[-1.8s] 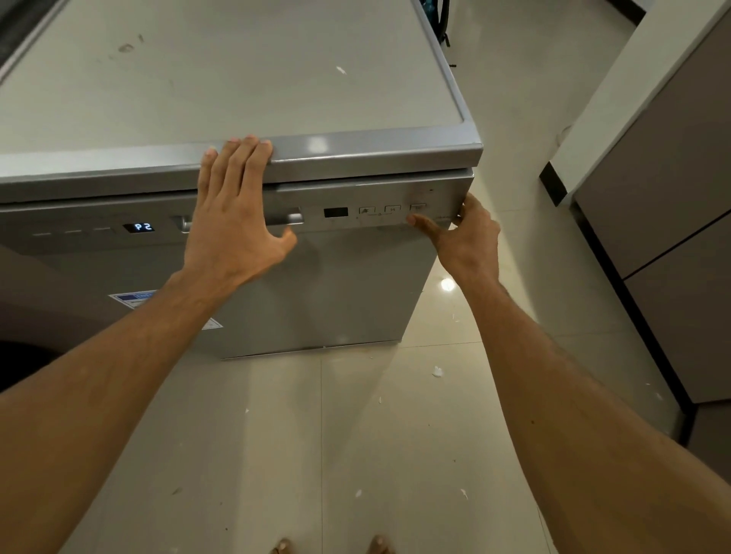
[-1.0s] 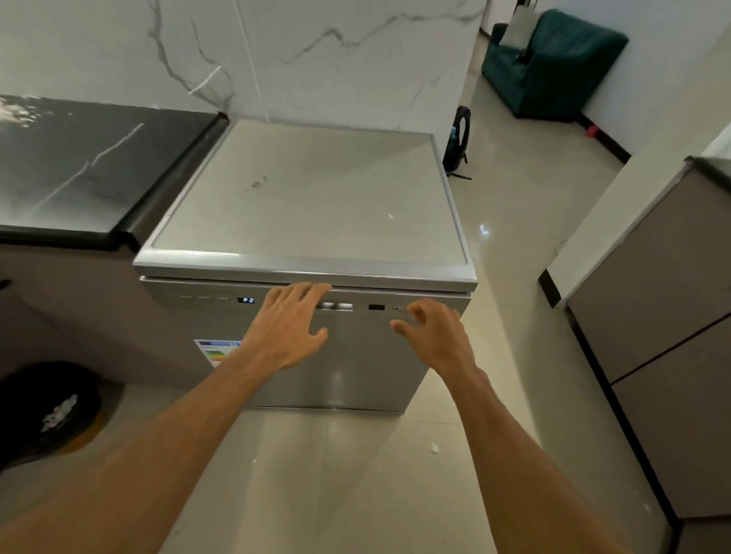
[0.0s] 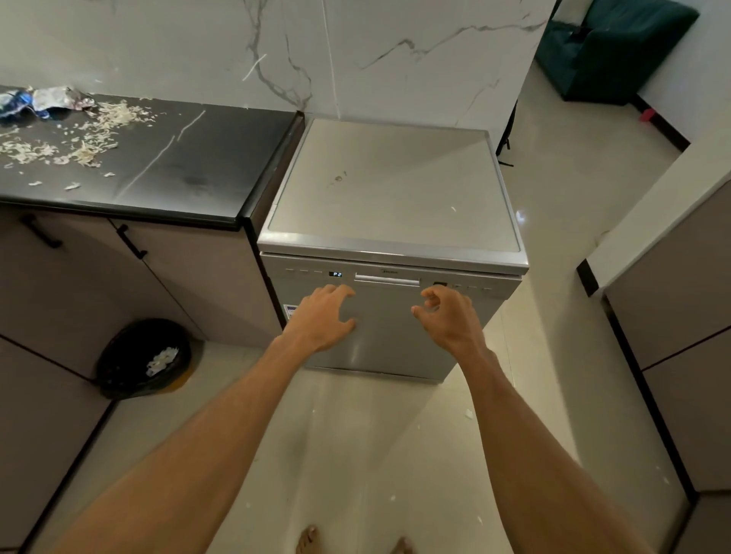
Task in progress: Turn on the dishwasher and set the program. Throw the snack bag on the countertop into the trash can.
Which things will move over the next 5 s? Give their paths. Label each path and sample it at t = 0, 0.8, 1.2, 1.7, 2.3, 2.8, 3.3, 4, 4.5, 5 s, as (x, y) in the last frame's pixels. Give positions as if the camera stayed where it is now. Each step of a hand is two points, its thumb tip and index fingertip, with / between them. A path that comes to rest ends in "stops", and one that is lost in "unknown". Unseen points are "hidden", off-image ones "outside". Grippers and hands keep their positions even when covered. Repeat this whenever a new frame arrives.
left hand: (356, 318)/(352, 290) (350, 326)/(343, 308) (336, 328)/(332, 316) (273, 318)/(269, 313) (166, 278)/(162, 275) (69, 272)/(64, 269) outside outside outside outside
right hand: (411, 308)/(422, 296) (393, 320)/(402, 309) (382, 320)/(388, 315) (322, 302)/(327, 297) (214, 255)/(217, 254) (121, 242)/(122, 241) (3, 204)/(5, 200) outside outside outside

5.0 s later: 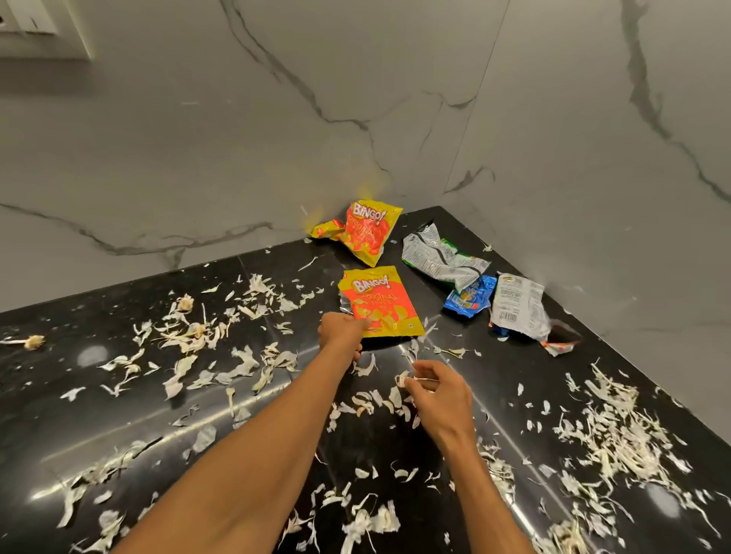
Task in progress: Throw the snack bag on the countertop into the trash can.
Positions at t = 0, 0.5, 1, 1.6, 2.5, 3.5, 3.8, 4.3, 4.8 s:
flat yellow Bingo snack bag: (380, 302) (400, 330) (418, 354) (411, 353) (432, 360) (318, 532) outside outside outside
white printed snack wrapper: (520, 306) (520, 306) (520, 306) (518, 302) (463, 354) (351, 496) outside outside outside
left hand: (371, 321)/(362, 330) (371, 367)/(368, 353) (410, 370)/(407, 361) (407, 361)/(402, 354) (442, 362)/(458, 372) outside/(338, 544) outside outside outside
right hand: (408, 376)/(412, 363) (424, 346)/(438, 343) (475, 350)/(478, 352) (527, 338)/(528, 316) (475, 417)/(472, 392) outside/(390, 509) outside outside outside

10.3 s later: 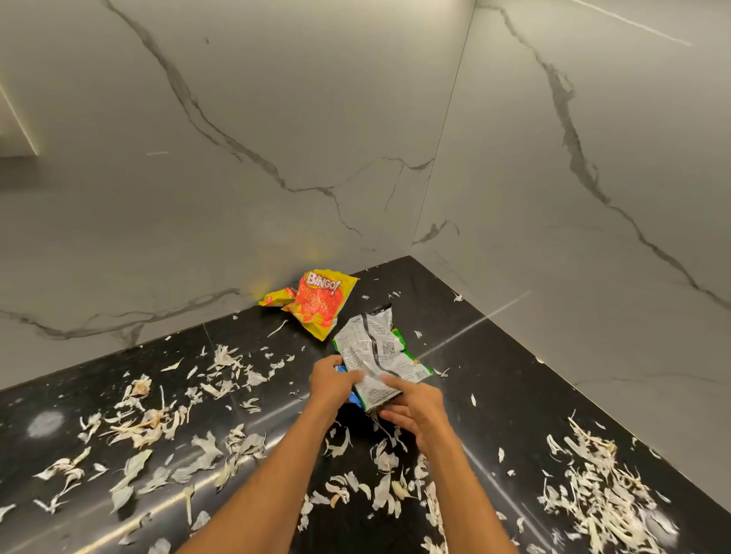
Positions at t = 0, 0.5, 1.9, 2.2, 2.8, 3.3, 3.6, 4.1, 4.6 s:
small blue snack wrapper: (351, 388) (333, 396) hidden (328, 485) hidden hidden hidden hidden hidden
silver and green snack wrapper: (377, 356) (372, 374) (369, 437) (382, 477) outside outside outside outside outside
crumpled yellow Bingo snack bag: (319, 300) (319, 300) (364, 385) (374, 431) outside outside outside outside outside
left hand: (365, 376)/(358, 368) (346, 388)/(349, 367) (336, 417)/(352, 417) (329, 425)/(358, 439) outside/(340, 550) outside outside outside outside
right hand: (380, 382)/(388, 384) (362, 312)/(387, 304) (373, 406)/(401, 392) (382, 455)/(413, 435) outside/(421, 533) outside outside outside outside

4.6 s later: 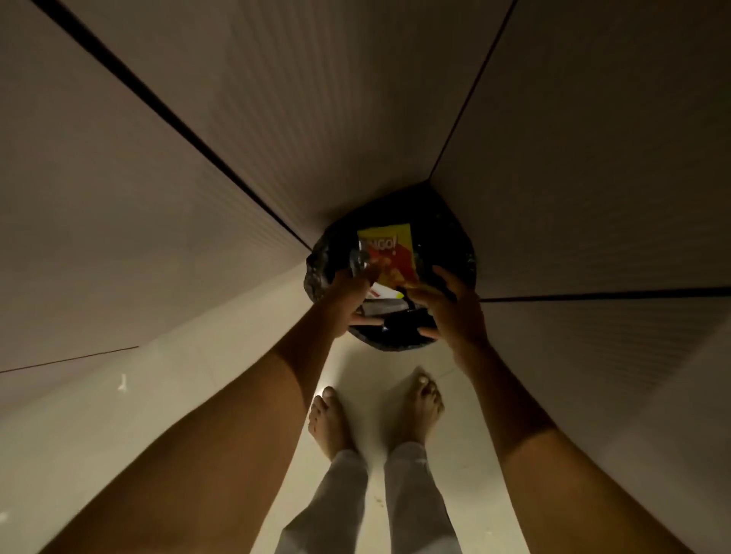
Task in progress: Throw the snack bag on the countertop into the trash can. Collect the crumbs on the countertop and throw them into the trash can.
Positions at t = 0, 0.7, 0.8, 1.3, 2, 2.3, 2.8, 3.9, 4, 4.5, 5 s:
silver and green snack wrapper: (383, 299) (400, 307) (400, 307) hidden hidden hidden hidden hidden hidden hidden hidden
crumpled yellow Bingo snack bag: (386, 260) (403, 256) (403, 256) (403, 256) (403, 256) (403, 256) (403, 256) (403, 256) (403, 256) hidden hidden
left hand: (384, 264)/(370, 274) (370, 276)/(376, 294) (383, 264)/(396, 292) unknown
right hand: (408, 291)/(431, 266) (411, 335)/(418, 322) (406, 321)/(417, 308) unknown

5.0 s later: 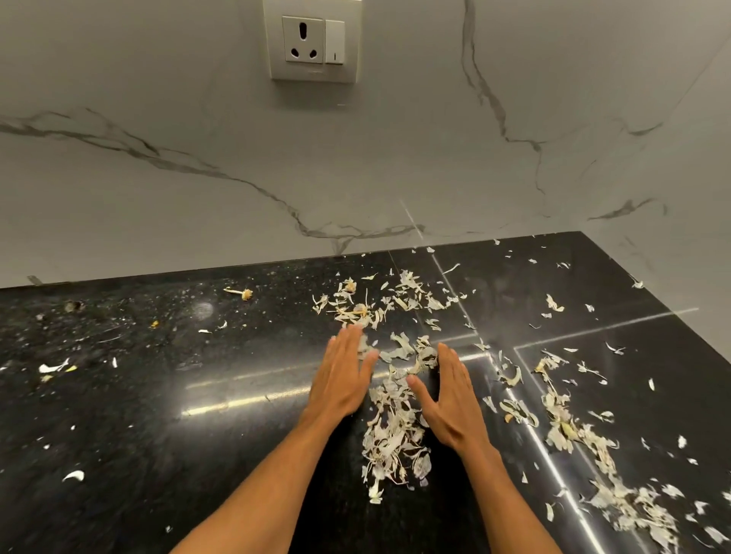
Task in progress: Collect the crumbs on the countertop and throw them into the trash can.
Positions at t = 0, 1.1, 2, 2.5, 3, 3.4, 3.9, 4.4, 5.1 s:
pile of garlic peel crumbs: (394, 406) (394, 401) (398, 404) (392, 408) (389, 398) (393, 390) (390, 395) (392, 370) (391, 369)
left hand: (375, 348)/(357, 319) (346, 296)/(338, 278) (262, 302)/(235, 290) (377, 345)/(365, 315) (390, 293)/(372, 267) (393, 301)/(387, 279) (399, 304)/(415, 277) (346, 269)/(350, 258) (393, 286)/(405, 269)
right hand: (412, 374)/(442, 342) (401, 341)/(423, 317) (397, 342)/(421, 318) (388, 348)/(412, 320) (392, 343)/(416, 317) (420, 305)/(444, 289) (404, 307)/(413, 284) (428, 257)/(447, 246) (422, 286)/(409, 287)

